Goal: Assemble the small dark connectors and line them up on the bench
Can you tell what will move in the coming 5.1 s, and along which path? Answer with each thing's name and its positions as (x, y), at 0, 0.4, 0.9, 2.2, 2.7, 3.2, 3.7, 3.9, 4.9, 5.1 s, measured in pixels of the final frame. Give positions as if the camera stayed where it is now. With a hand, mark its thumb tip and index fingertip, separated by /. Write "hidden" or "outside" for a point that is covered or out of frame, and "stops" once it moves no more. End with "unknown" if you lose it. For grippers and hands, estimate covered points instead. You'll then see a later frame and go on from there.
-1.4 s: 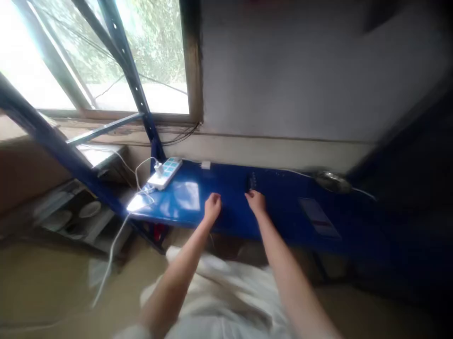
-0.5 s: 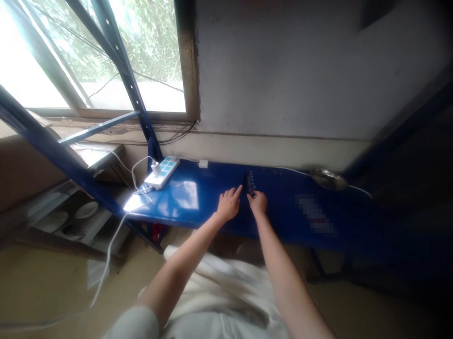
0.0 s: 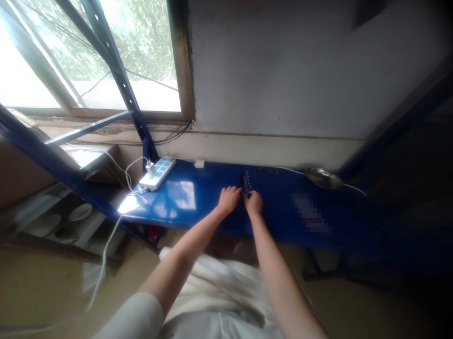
small dark connector: (241, 189) (235, 188) (226, 178) (227, 178) (227, 178) (226, 177) (209, 177) stops
small silvery connector insert: hidden hidden (247, 191) (231, 180) (230, 179) hidden hidden hidden hidden hidden
left hand: (239, 196)/(241, 189) (234, 189)/(234, 188) (227, 179)/(226, 177) (224, 182)/(230, 173) (227, 175)/(226, 173) (231, 181)/(227, 183) (209, 181)/(208, 181) (208, 183)/(207, 183) (238, 195)/(244, 183) (238, 194)/(243, 187)
right hand: (246, 194)/(249, 193) (246, 194)/(248, 193) (248, 194)/(247, 194) (230, 183)/(231, 183) (228, 182)/(229, 183) (229, 183)/(228, 182) (253, 183)/(250, 180) (255, 186)/(253, 183) (247, 192)/(248, 191) (246, 192)/(247, 191)

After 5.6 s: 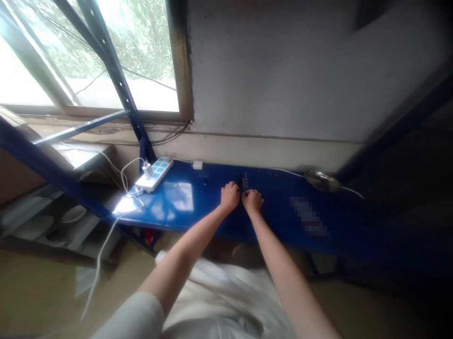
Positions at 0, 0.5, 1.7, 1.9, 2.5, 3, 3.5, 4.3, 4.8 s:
small dark connector: (239, 188) (233, 184) (226, 177) (228, 179) (226, 179) (225, 179) (212, 176) (210, 180) (210, 182)
small silvery connector insert: hidden (244, 192) (230, 184) (230, 183) (227, 183) hidden hidden hidden hidden
left hand: (237, 192)/(239, 191) (235, 184)/(236, 184) (222, 181)/(231, 172) (221, 182)/(231, 176) (219, 184)/(228, 173) (225, 177)/(225, 174) (213, 176)/(214, 175) (210, 178)/(210, 178) (210, 178)/(210, 178)
right hand: (245, 194)/(246, 193) (245, 195)/(244, 197) (230, 186)/(231, 188) (230, 186)/(231, 187) (228, 184)/(229, 187) (227, 186)/(228, 187) (244, 188)/(242, 188) (248, 191)/(246, 192) (243, 194)/(244, 193)

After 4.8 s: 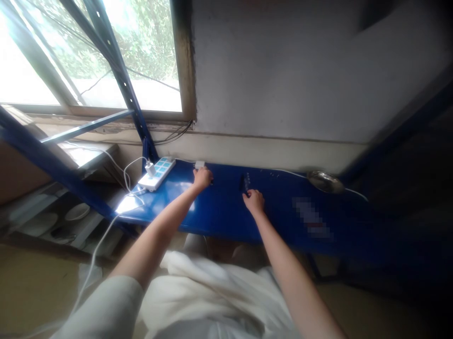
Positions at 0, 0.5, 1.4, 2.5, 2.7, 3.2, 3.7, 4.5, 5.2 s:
small dark connector: hidden hidden (241, 184) (235, 179) (233, 178) (227, 177) (230, 178) (232, 187) (234, 190)
small silvery connector insert: hidden hidden hidden (246, 188) (243, 188) (234, 184) (232, 183) hidden hidden
left hand: (212, 178)/(212, 177) (211, 178)/(212, 177) (239, 192)/(244, 183) (234, 180)/(235, 180) (232, 179)/(233, 179) (226, 176)/(227, 176) (229, 179)/(235, 174) (228, 192)/(234, 185) (230, 193)/(230, 194)
right hand: (245, 194)/(246, 193) (246, 192)/(248, 191) (246, 190)/(247, 190) (247, 193)/(246, 194) (243, 193)/(242, 195) (234, 188)/(234, 191) (231, 187)/(232, 190) (233, 191)/(234, 193) (233, 194)/(233, 196)

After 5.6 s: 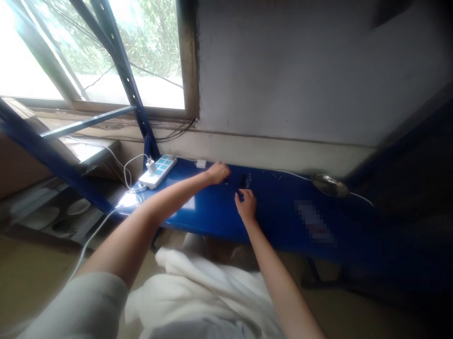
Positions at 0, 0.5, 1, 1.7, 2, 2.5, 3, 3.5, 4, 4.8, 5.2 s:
small dark connector: (228, 178) (219, 178) stops
small dark connector: hidden hidden hidden hidden hidden (243, 184) (236, 185) (224, 190) (220, 189) (219, 189) (224, 189)
small silvery connector insert: hidden hidden hidden hidden hidden hidden hidden (248, 184) (242, 183) (232, 187) (231, 190)
left hand: (225, 177)/(225, 178) (217, 177)/(219, 178) (216, 179)/(220, 178) (230, 178)/(238, 172) (237, 187)/(245, 174) (244, 193)/(246, 181) (235, 188)/(236, 187) (224, 192)/(224, 191) (222, 190)/(221, 191) (219, 190)/(219, 190) (222, 190)/(225, 188)
right hand: (238, 194)/(238, 191) (240, 195)/(239, 193) (241, 195)/(239, 193) (242, 196)/(240, 193) (248, 196)/(247, 191) (249, 197)/(249, 191) (247, 198)/(248, 190) (240, 191)/(244, 186) (245, 189)/(243, 189) (239, 192)/(235, 192) (237, 192)/(233, 191)

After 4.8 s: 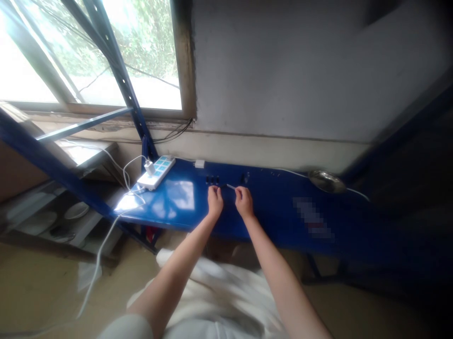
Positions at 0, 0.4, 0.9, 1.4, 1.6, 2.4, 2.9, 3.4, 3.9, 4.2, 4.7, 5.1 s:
small dark connector: (218, 188) (223, 188) (228, 191) (228, 186) (223, 181) stops
small dark connector: hidden hidden hidden hidden hidden hidden (242, 180) (244, 178) (244, 179) (240, 187) (222, 189) (222, 189)
left hand: (218, 190)/(218, 189) (221, 189)/(224, 187) (225, 192)/(227, 188) (204, 191)/(206, 189) (203, 192)/(204, 190) (205, 195)/(207, 193) (235, 200)/(238, 187) (241, 187)/(243, 175) (241, 184)/(245, 182) (238, 190)/(240, 189) (223, 190)/(222, 191) (224, 191)/(222, 191)
right hand: (238, 191)/(235, 191) (236, 191)/(232, 191) (230, 194)/(228, 192) (227, 189)/(228, 189) (224, 186)/(223, 186) (232, 191)/(233, 187) (257, 195)/(254, 190) (255, 196)/(252, 193) (255, 197)/(252, 192) (254, 198)/(251, 193) (246, 191)/(246, 186) (241, 187)/(241, 183)

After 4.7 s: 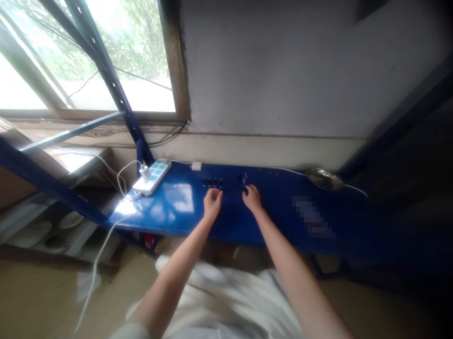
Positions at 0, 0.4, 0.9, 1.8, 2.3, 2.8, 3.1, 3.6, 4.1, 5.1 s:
small dark connector: (219, 191) (219, 192) (218, 191) (220, 191) (227, 192) (231, 189) (229, 184) stops
small dark connector: (240, 177) (240, 177) (240, 177) (240, 177) (240, 177) (240, 177) (241, 178) (243, 179) (244, 179) (230, 192)
small silvery connector insert: (244, 181) (244, 181) (237, 184) (230, 191) hidden hidden hidden hidden hidden hidden
left hand: (221, 193)/(219, 193) (222, 193)/(220, 193) (219, 192)/(218, 192) (220, 192)/(219, 188) (225, 197)/(226, 186) (226, 198)/(226, 185) (214, 192)/(215, 189) (215, 194)/(216, 191) (216, 194)/(217, 191) (226, 199)/(229, 188)
right hand: (244, 192)/(244, 187) (239, 188)/(239, 183) (244, 188)/(242, 187) (237, 194)/(234, 192) (230, 195)/(228, 192) (233, 189)/(233, 189) (229, 187)/(229, 188) (233, 189)/(232, 186) (241, 183)/(245, 181) (231, 193)/(231, 193)

